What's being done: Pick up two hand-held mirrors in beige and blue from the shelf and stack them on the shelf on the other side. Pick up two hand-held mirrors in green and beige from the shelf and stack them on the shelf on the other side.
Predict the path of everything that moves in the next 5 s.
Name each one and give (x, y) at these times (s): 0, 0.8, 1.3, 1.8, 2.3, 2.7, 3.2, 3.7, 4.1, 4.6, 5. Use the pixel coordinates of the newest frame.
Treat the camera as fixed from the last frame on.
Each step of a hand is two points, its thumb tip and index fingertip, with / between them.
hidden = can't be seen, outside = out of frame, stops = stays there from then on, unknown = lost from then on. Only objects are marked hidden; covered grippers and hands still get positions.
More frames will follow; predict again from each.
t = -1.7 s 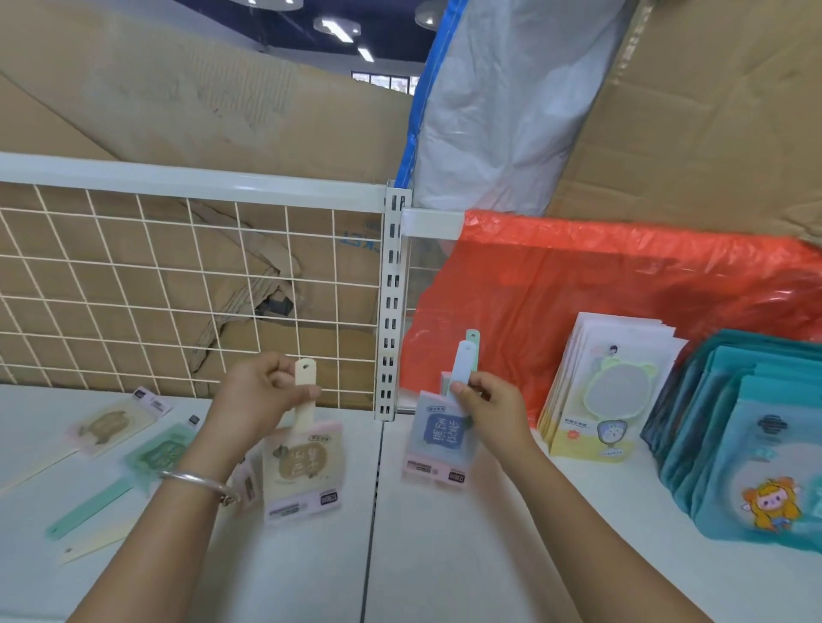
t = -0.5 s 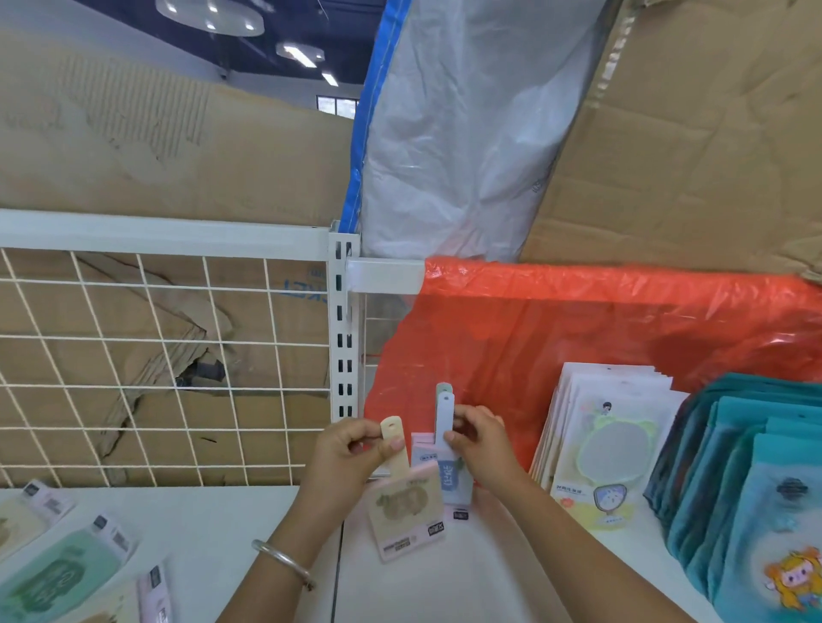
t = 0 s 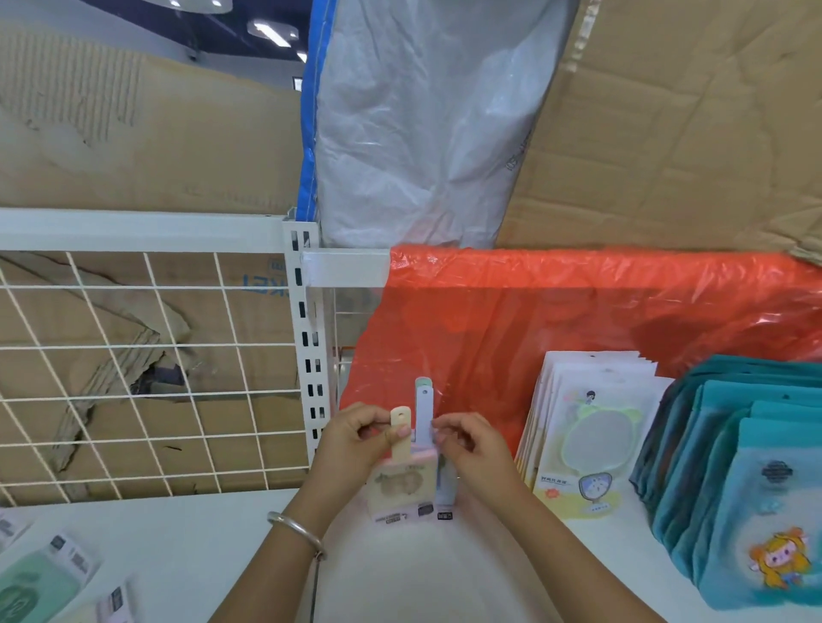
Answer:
beige hand-held mirror: (402, 478) (423, 474) (422, 469) stops
green hand-held mirror: (22, 596) (22, 596) (22, 596) (22, 596) (22, 596) (22, 596) (22, 596) (22, 596) (1, 598) (55, 586) (255, 557)
beige hand-held mirror: (92, 614) (92, 614) (92, 614) (92, 614) (92, 614) (92, 614) (92, 614) (105, 613) outside (152, 581) (362, 558)
left hand: (404, 429)/(398, 431) (404, 490)/(409, 468) (396, 490)/(401, 460) (378, 512)/(379, 478) outside outside outside outside outside outside (140, 485)/(149, 491)
right hand: (439, 435)/(429, 422) (439, 471)/(454, 432) (436, 486)/(443, 454) (455, 484)/(468, 457) (263, 564)/(230, 581) outside outside outside outside (139, 508)/(104, 552) (377, 498)/(344, 513)

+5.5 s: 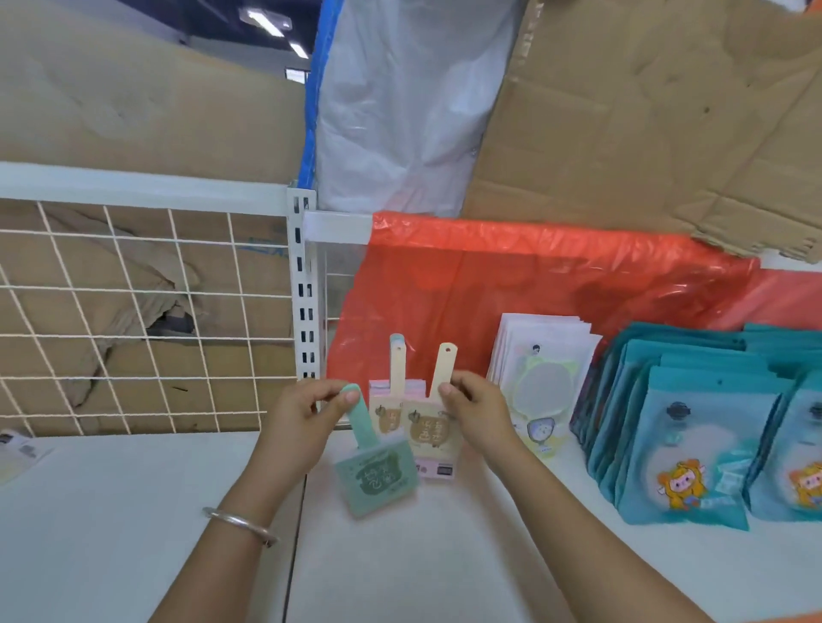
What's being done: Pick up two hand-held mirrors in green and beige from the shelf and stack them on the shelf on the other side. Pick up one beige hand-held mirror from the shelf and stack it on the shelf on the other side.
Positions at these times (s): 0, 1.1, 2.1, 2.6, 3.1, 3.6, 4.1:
green hand-held mirror: (375, 471) (402, 428) (393, 421) (396, 416) (397, 421) (397, 428) (379, 428)
beige hand-held mirror: (432, 426) (414, 404) hidden hidden hidden hidden hidden
left hand: (356, 387)/(364, 399) (408, 355)/(408, 348) (406, 428)/(380, 389) (408, 417)/(378, 373) (403, 419)/(388, 382) (381, 437)/(337, 392) (137, 521)/(74, 502)
right hand: (441, 384)/(435, 391) (429, 390)/(431, 382) (398, 430)/(416, 401) (399, 423)/(410, 394) (396, 432)/(412, 402) (405, 427)/(412, 404) (197, 507)/(180, 482)

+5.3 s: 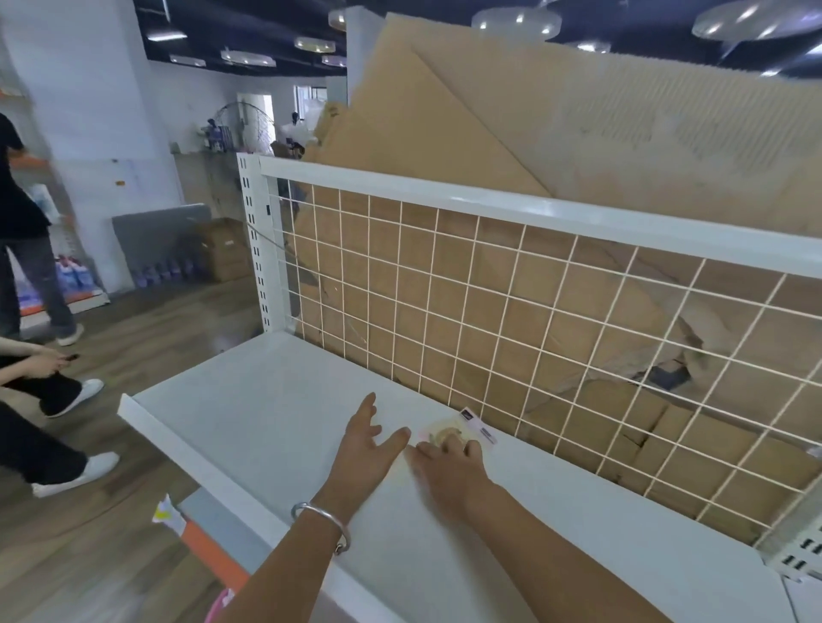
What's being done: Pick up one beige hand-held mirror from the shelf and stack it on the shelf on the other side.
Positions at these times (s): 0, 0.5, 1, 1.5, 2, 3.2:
beige hand-held mirror: (448, 437) (521, 459) (768, 556) outside outside outside
left hand: (406, 427)/(375, 389) (436, 428)/(404, 389) (733, 542)/(688, 479) outside outside outside
right hand: (441, 477)/(415, 441) (476, 452)/(460, 436) (789, 487)/(787, 503) outside outside outside

